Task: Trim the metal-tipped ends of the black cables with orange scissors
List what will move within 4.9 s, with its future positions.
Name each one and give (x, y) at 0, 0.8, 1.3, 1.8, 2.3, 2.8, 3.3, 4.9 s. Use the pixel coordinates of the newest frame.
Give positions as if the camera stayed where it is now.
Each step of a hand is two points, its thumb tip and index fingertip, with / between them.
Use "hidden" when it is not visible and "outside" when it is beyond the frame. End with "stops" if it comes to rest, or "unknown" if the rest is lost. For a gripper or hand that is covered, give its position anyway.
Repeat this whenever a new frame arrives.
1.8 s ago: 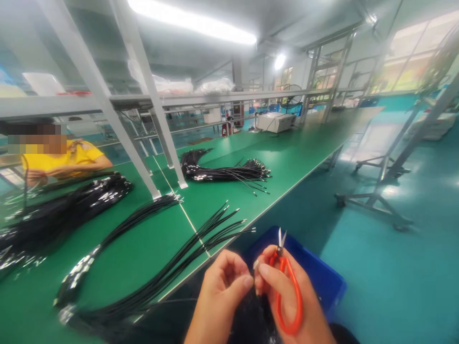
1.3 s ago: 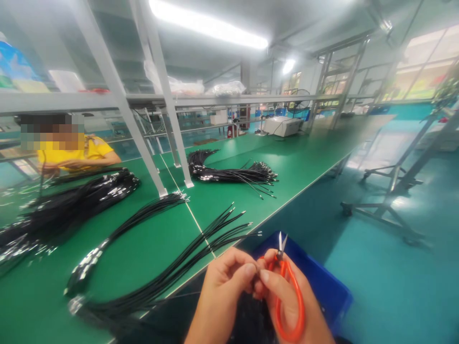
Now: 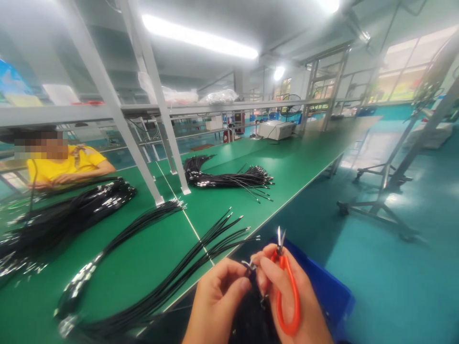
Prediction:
orange-handled scissors: (285, 282) (266, 287) (263, 310) (256, 299) (262, 294) (264, 297) hidden hidden
black metal-tipped cable: (249, 269) (248, 269) (233, 260) (237, 265) (239, 262) (242, 267) (246, 264) (241, 269)
left hand: (253, 276)/(252, 284) (253, 279)/(249, 285) (237, 262)/(238, 264) (242, 267)/(241, 269) (238, 265)/(241, 267) (242, 268)/(246, 273) (242, 267)/(247, 266) (247, 273)/(241, 276)
right hand: (259, 256)/(262, 256) (253, 269)/(252, 267) (240, 311)/(242, 300) (231, 291)/(234, 305) (232, 293)/(243, 299) (244, 286)/(243, 305) unknown

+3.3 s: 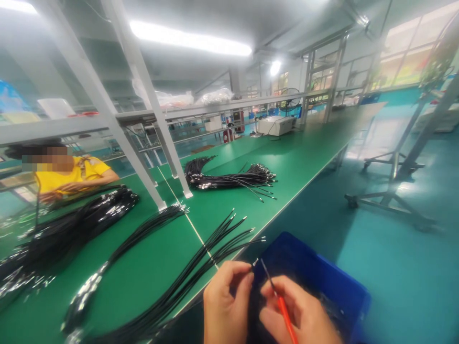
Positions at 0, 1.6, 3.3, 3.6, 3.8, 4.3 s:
black metal-tipped cable: (252, 269) (246, 275) (249, 276) (248, 274) (252, 275) (265, 281)
left hand: (247, 271)/(252, 271) (252, 279)/(247, 282) (251, 283)/(249, 285) (251, 280)/(247, 284) (251, 281)/(249, 284) (256, 283)/(265, 290)

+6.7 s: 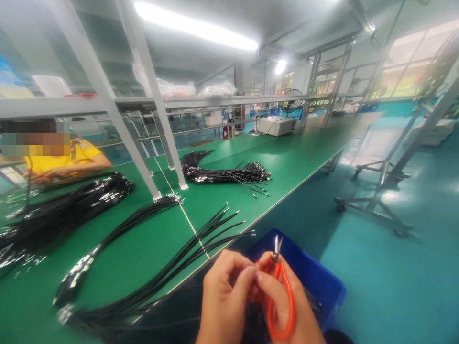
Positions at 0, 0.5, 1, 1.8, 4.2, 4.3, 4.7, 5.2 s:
orange-handled scissors: (279, 287) (280, 283) (276, 276) (279, 280) hidden (257, 296) (258, 292) (271, 287)
black metal-tipped cable: (255, 270) (253, 267) (247, 264) (241, 265) (236, 261) (237, 263) (239, 262) (241, 259)
left hand: (254, 265)/(253, 274) (255, 263)/(247, 270) (234, 261)/(243, 263) (246, 271)/(239, 278) (236, 261)/(238, 265) stops
right hand: (259, 269)/(263, 261) (258, 265)/(261, 258) (255, 261)/(258, 255) (254, 259)/(260, 258) unknown

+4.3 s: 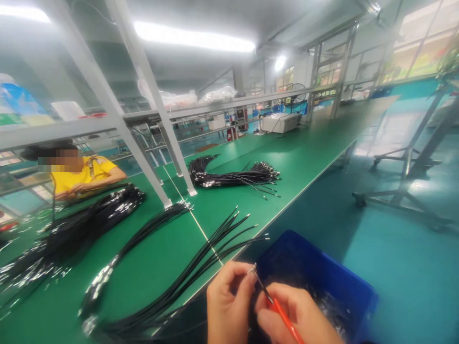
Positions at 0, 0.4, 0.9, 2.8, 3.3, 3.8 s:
orange-handled scissors: (278, 308) (278, 302) (292, 297) (283, 301) (293, 293) (302, 286)
left hand: (253, 271)/(256, 275) (254, 272)/(258, 277) (253, 270)/(256, 274) (258, 279)/(250, 283) (254, 277)/(248, 280) (254, 277)/(256, 283)
right hand: (257, 316)/(263, 320) (254, 304)/(262, 314) (268, 305)/(273, 291) (269, 309)/(261, 315) unknown

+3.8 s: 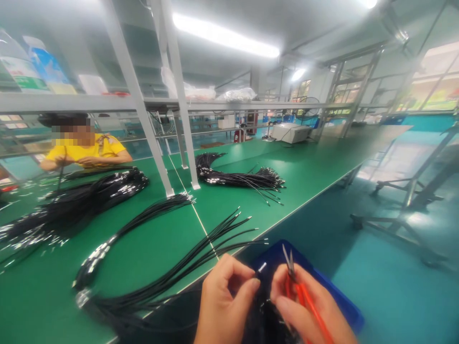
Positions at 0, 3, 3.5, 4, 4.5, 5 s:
orange-handled scissors: (301, 293) hidden hidden hidden (275, 287) (277, 283)
left hand: (252, 277)/(252, 283) (244, 275)/(249, 284) (246, 275)/(251, 285) (249, 276)/(250, 283) (257, 280)/(251, 294) (258, 287)/(247, 292)

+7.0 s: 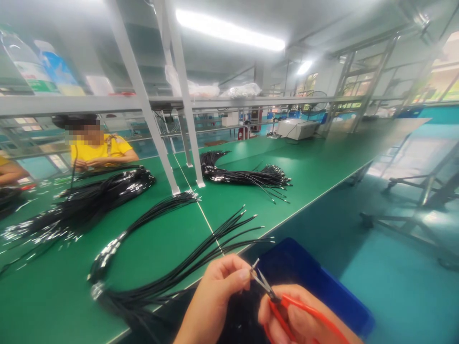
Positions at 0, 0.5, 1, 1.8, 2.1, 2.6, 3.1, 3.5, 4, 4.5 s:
orange-handled scissors: (283, 304) (283, 301) (308, 292) (346, 280) (333, 298) (331, 309) (324, 304) (313, 306) (315, 301) (309, 295)
black metal-tipped cable: hidden hidden hidden (217, 235) (303, 286) (291, 292) (284, 288) (282, 284) (278, 280) (272, 274)
left hand: (253, 270)/(249, 283) (257, 275)/(252, 284) (257, 273)/(261, 281) (217, 238)/(215, 235) (291, 279)/(299, 286) (299, 297)/(281, 299) (289, 291)/(279, 297) (285, 278)/(282, 288) (281, 272)/(272, 280) (261, 270)/(267, 269)
right hand: (293, 305)/(263, 320) (277, 296)/(260, 307) unknown

